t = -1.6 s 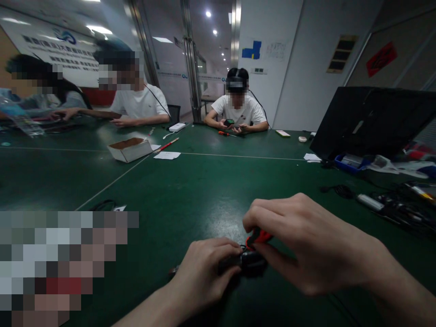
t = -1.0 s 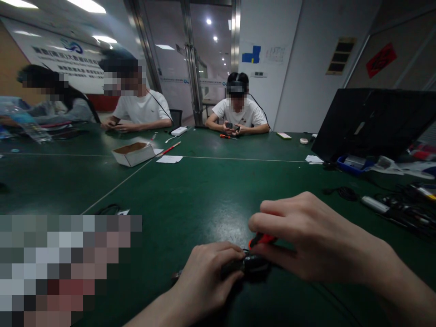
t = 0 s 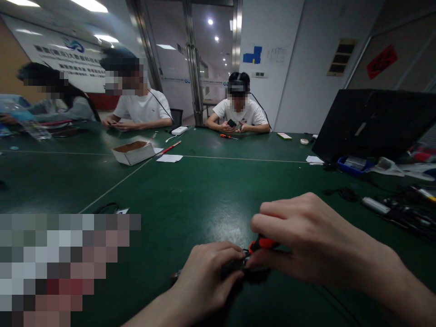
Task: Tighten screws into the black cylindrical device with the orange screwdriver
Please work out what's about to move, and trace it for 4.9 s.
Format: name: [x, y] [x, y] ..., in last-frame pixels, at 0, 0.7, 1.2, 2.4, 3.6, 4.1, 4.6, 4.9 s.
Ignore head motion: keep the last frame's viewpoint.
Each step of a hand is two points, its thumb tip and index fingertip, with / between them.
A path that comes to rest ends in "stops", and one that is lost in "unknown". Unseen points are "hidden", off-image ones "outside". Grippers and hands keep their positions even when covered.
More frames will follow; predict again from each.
right hand: [257, 253]/[269, 247] [258, 247]/[263, 244] [252, 252]/[257, 246] [259, 251]/[255, 242] [254, 249]/[256, 242] [254, 252]/[259, 249] [255, 245]/[254, 237] [255, 252]/[259, 241]

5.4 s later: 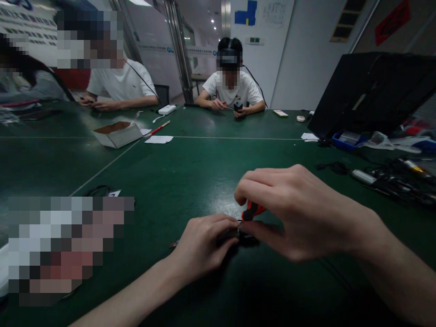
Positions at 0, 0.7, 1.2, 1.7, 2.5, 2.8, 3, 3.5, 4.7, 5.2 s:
orange and black screwdriver: [251, 210] [246, 214] [252, 205] [254, 201] [248, 204] [250, 208] [247, 210] [247, 217] [250, 220] [247, 213]
right hand: [247, 221]/[250, 213] [251, 221]/[240, 218] [252, 214]/[249, 207] [253, 208]/[254, 200] [248, 210]/[243, 204] [247, 218]/[244, 208] [251, 221]/[236, 214] [252, 227]/[242, 223] [237, 229]/[254, 222] [245, 222]/[237, 214]

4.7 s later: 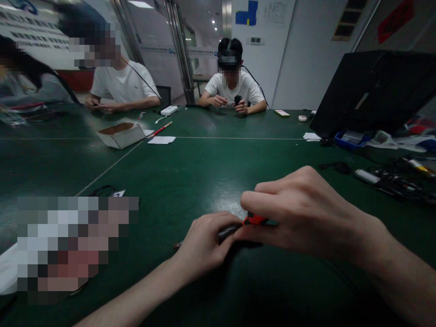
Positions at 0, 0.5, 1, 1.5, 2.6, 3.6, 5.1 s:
orange and black screwdriver: [253, 219] [251, 212] [251, 214] [251, 213] [253, 215] [242, 196] [234, 177]
left hand: [238, 234]/[247, 234] [236, 235]/[241, 237] [236, 235]/[240, 237] [236, 235]/[240, 237] [235, 236]/[238, 235] [236, 236]/[239, 235] [236, 237]/[236, 227]
right hand: [241, 228]/[257, 221] [248, 221]/[241, 213] [253, 224]/[249, 217] [242, 225]/[250, 211] [242, 217]/[250, 214] [225, 211]/[231, 195] [227, 166]/[228, 152]

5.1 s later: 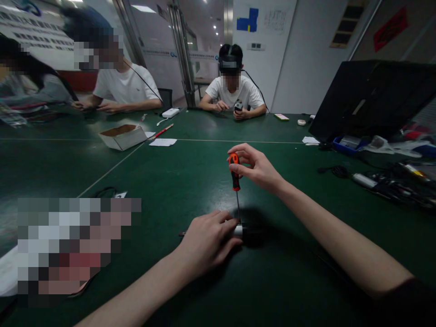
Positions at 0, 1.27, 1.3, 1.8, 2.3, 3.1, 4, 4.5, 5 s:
orange and black screwdriver: [236, 180] [238, 179] [238, 179] [240, 179] [245, 180] [241, 180] [244, 180] [243, 180] [238, 180]
right hand: [229, 169]/[230, 156] [238, 162]/[234, 152] [238, 161]/[234, 152] [238, 159]/[238, 154] [237, 159]/[244, 155] [239, 161]/[239, 154] [235, 161]/[242, 155] [235, 160]/[240, 154] [237, 159]/[233, 153]

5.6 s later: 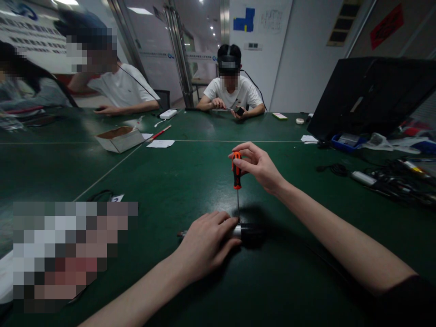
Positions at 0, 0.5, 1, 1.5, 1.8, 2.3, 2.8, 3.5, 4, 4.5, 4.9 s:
left hand: [237, 239]/[239, 226] [236, 241]/[235, 226] [236, 234]/[231, 230] [224, 225]/[231, 229] [235, 244]/[235, 228] [231, 241]/[234, 231] [233, 242]/[234, 231] [233, 238]/[234, 228] stops

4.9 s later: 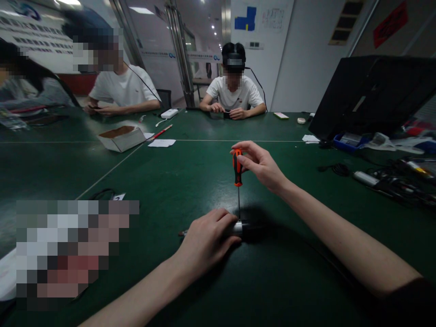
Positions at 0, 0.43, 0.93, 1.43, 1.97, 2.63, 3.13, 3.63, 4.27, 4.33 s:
right hand: [235, 158]/[234, 150] [234, 158]/[241, 150] [232, 164]/[234, 151] stops

